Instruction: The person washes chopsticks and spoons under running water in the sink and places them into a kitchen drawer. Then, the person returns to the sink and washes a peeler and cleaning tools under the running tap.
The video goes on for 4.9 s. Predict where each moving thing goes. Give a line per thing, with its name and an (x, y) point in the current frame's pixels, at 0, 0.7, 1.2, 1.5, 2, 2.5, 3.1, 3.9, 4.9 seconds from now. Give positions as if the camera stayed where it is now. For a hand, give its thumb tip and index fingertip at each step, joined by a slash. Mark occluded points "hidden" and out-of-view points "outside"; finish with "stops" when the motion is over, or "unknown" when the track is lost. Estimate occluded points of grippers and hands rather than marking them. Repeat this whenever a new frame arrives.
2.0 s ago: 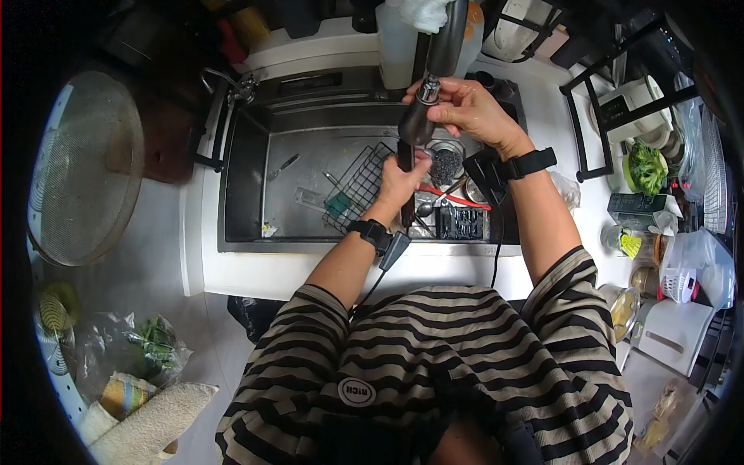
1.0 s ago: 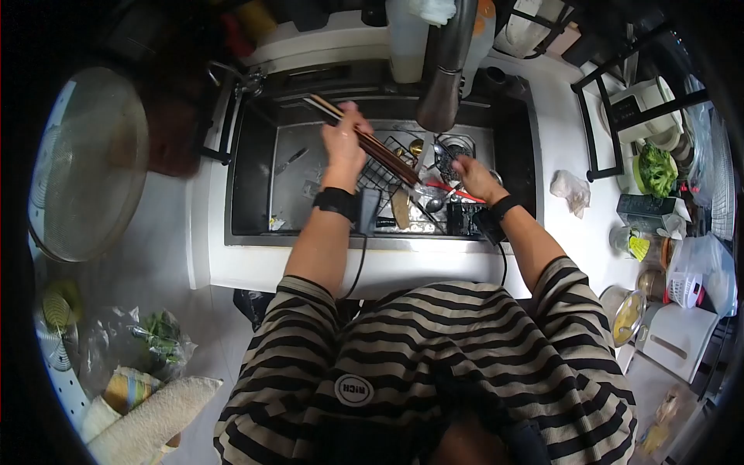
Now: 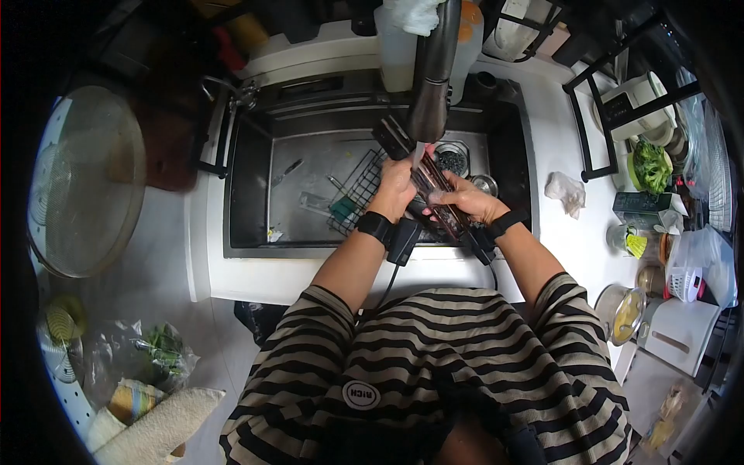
bundle of dark chopsticks: (423, 177) (427, 190) (426, 190) (424, 191) (403, 180) (424, 182) (410, 171) (412, 183) (413, 173)
left hand: (419, 147)/(424, 141) (412, 150)/(429, 145) (410, 155)/(422, 152) (401, 157)/(419, 154) (386, 142)/(394, 162) (412, 140)/(410, 152) (364, 120)/(377, 135) (427, 152)/(425, 169) (425, 144)/(419, 150)
right hand: (433, 196)/(426, 184) (433, 188)/(418, 204) (441, 193)/(434, 195) (437, 196)/(428, 212) (430, 214)/(437, 200) (439, 227)/(432, 219) (445, 220)/(441, 202) (428, 204)/(430, 170) (418, 215)/(414, 205)

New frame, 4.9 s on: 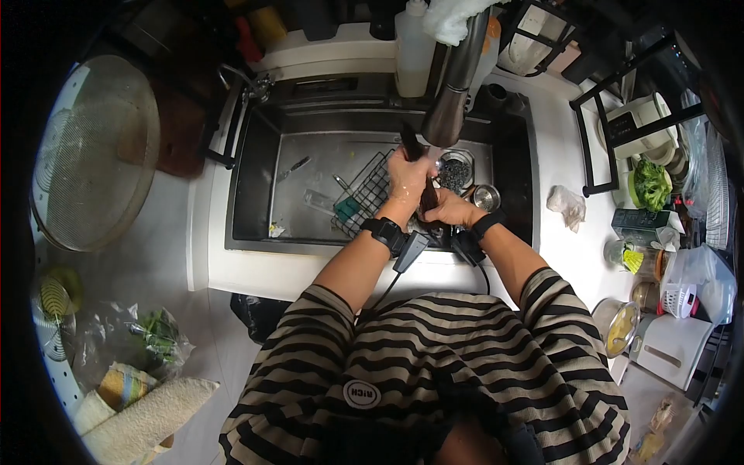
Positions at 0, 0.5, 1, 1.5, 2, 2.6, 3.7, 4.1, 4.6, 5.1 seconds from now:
bundle of dark chopsticks: (422, 177) (433, 172) (417, 172) (407, 177) (425, 173) (442, 187) (441, 185) (439, 185) (447, 184) (434, 187)
left hand: (436, 149)/(431, 155) (450, 164)/(440, 169) (428, 170)/(418, 162) (410, 132)/(404, 143) (430, 155)/(432, 154) (426, 140)/(446, 153) (455, 176)/(451, 169) (449, 177)/(451, 167) (452, 173)/(457, 163) (447, 190)/(451, 178)
right hand: (423, 219)/(419, 209) (424, 219)/(417, 206) (430, 153)/(426, 149) (451, 159)/(444, 169) (452, 190)/(442, 190) (451, 197)/(443, 198) stops

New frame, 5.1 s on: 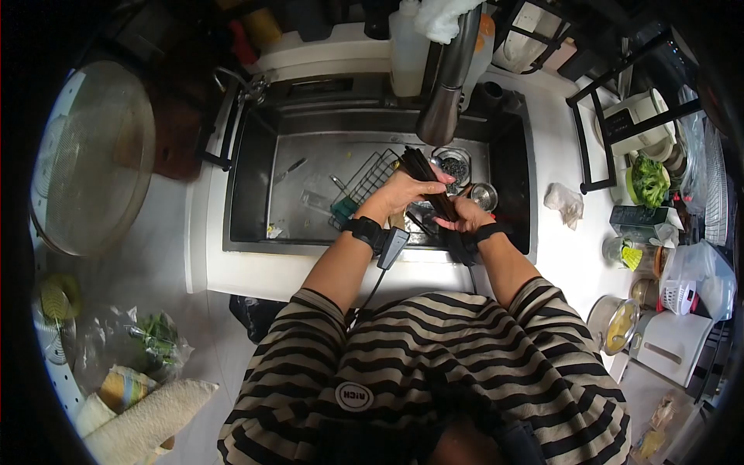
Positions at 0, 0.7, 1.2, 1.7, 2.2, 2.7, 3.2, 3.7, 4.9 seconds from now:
bundle of dark chopsticks: (430, 186) (414, 201) (472, 187) (549, 232) (484, 157) (551, 254) (508, 242) outside outside
left hand: (442, 189)/(446, 177) (429, 198)/(424, 195) (477, 196)/(468, 189) (592, 229)/(571, 231) (509, 159)/(500, 172) (582, 229)/(568, 228) (546, 203)/(529, 219) outside outside
right hand: (447, 195)/(438, 198) (444, 206)/(434, 205) (447, 219)/(449, 183) (506, 193)/(509, 175) (470, 209)/(468, 199) (529, 204)/(534, 197) (490, 245)/(501, 225) (515, 445)/(536, 447) outside

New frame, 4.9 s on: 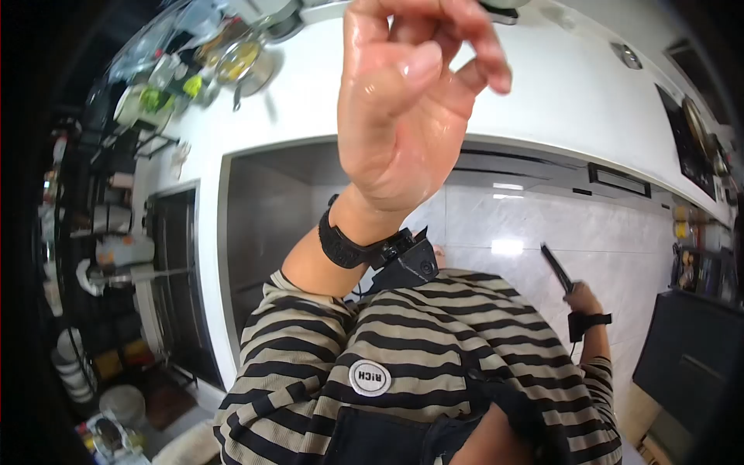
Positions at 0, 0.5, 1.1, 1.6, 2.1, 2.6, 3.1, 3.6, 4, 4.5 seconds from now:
bundle of dark chopsticks: (560, 274) (557, 240) (603, 195) (536, 197) (462, 171) (451, 162) hidden hidden hidden hidden
cutlery drawer: (517, 159) (517, 159) (518, 154) (505, 179) (493, 187) (483, 182) (476, 178) hidden hidden hidden
left hand: (433, 67)/(436, 0) (471, 183)/(471, 170) (487, 159)/(480, 146) (486, 224)/(486, 216) (474, 250)/(472, 246) (440, 223)/(446, 226) (440, 193)/(444, 191) (196, 260)/(200, 261) (160, 304)/(163, 304) (193, 276)/(187, 270)
right hand: (566, 298)/(570, 297) (559, 263)/(563, 263) (593, 212)/(595, 213) (530, 209)/(533, 210) (446, 165)/(449, 170) (464, 170)/(470, 167) (473, 203)/(470, 197) (264, 197)/(266, 198) (158, 252)/(161, 252) (186, 245)/(186, 244)

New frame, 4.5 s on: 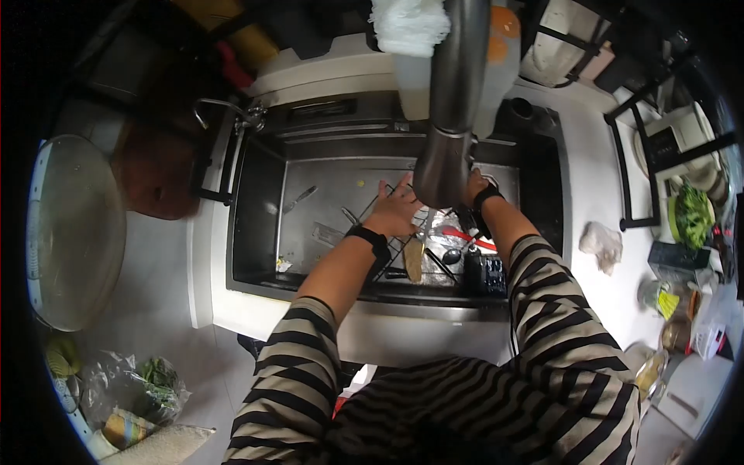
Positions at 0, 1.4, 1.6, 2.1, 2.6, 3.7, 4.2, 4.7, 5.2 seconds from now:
bunch of metal spoons: hidden (425, 198) (419, 201) (416, 213) (387, 209) (412, 214) (411, 216) (401, 220) (399, 218)
black wire basket: (378, 223) (340, 219) stops
left hand: (414, 231)/(423, 204) (403, 215)/(407, 214) (413, 193)/(416, 199) (429, 203)/(416, 207) (397, 203)/(399, 216) (431, 200)/(436, 202) (417, 201)/(425, 214) (410, 208)/(413, 214) (410, 195)/(402, 208)
right hand: (464, 191)/(464, 182) (425, 215)/(425, 208) (421, 218)/(422, 208) (431, 217)/(439, 217) (426, 227)/(431, 227) (445, 217)/(444, 205) (448, 232)/(452, 233) (455, 242)/(458, 236) (451, 239)/(458, 236)

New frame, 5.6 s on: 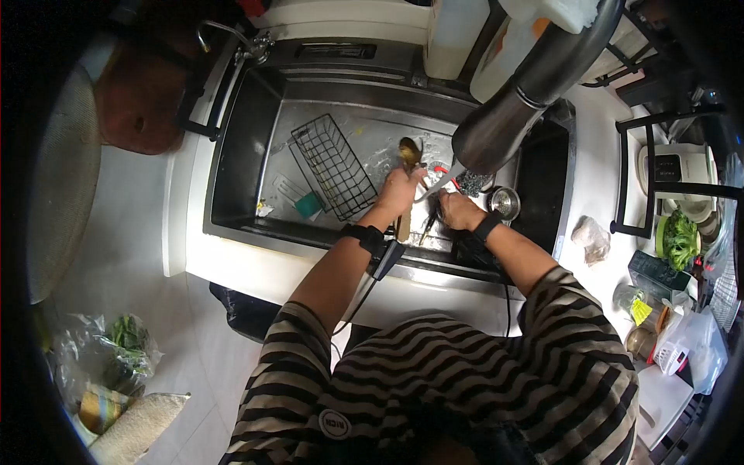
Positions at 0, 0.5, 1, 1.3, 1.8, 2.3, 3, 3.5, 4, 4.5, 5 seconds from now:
bunch of metal spoons: (407, 177) (409, 173) (408, 187) (405, 189) (427, 177) (374, 191) (254, 228) (245, 233) (400, 189) (411, 181) (444, 202)
small metal utensil: (285, 143) (285, 143) (285, 143) (285, 143) (285, 143) (285, 143) (285, 143) (333, 163) (419, 202) (437, 208) (455, 214)
red-handled cleaning tool: (448, 177) (448, 177) (449, 192) (432, 220) stops
left hand: (421, 173)/(414, 178) (423, 158)/(417, 171) (422, 165)/(423, 176) (414, 171)/(420, 181) (446, 167)/(449, 184) (372, 148)/(379, 177) (246, 199)/(253, 210) (239, 208)/(244, 225) (410, 166)/(420, 174) (419, 155)/(431, 164) (444, 160)/(448, 173)
right hand: (448, 214)/(445, 196) (457, 177)/(458, 173) (450, 187)/(448, 182) (460, 176)/(455, 172) (450, 230)/(442, 225) (413, 216)/(404, 205) (292, 153)/(294, 153) (286, 162)/(288, 159) (426, 178)/(423, 181) (424, 189)/(428, 177) (467, 212)/(473, 205)

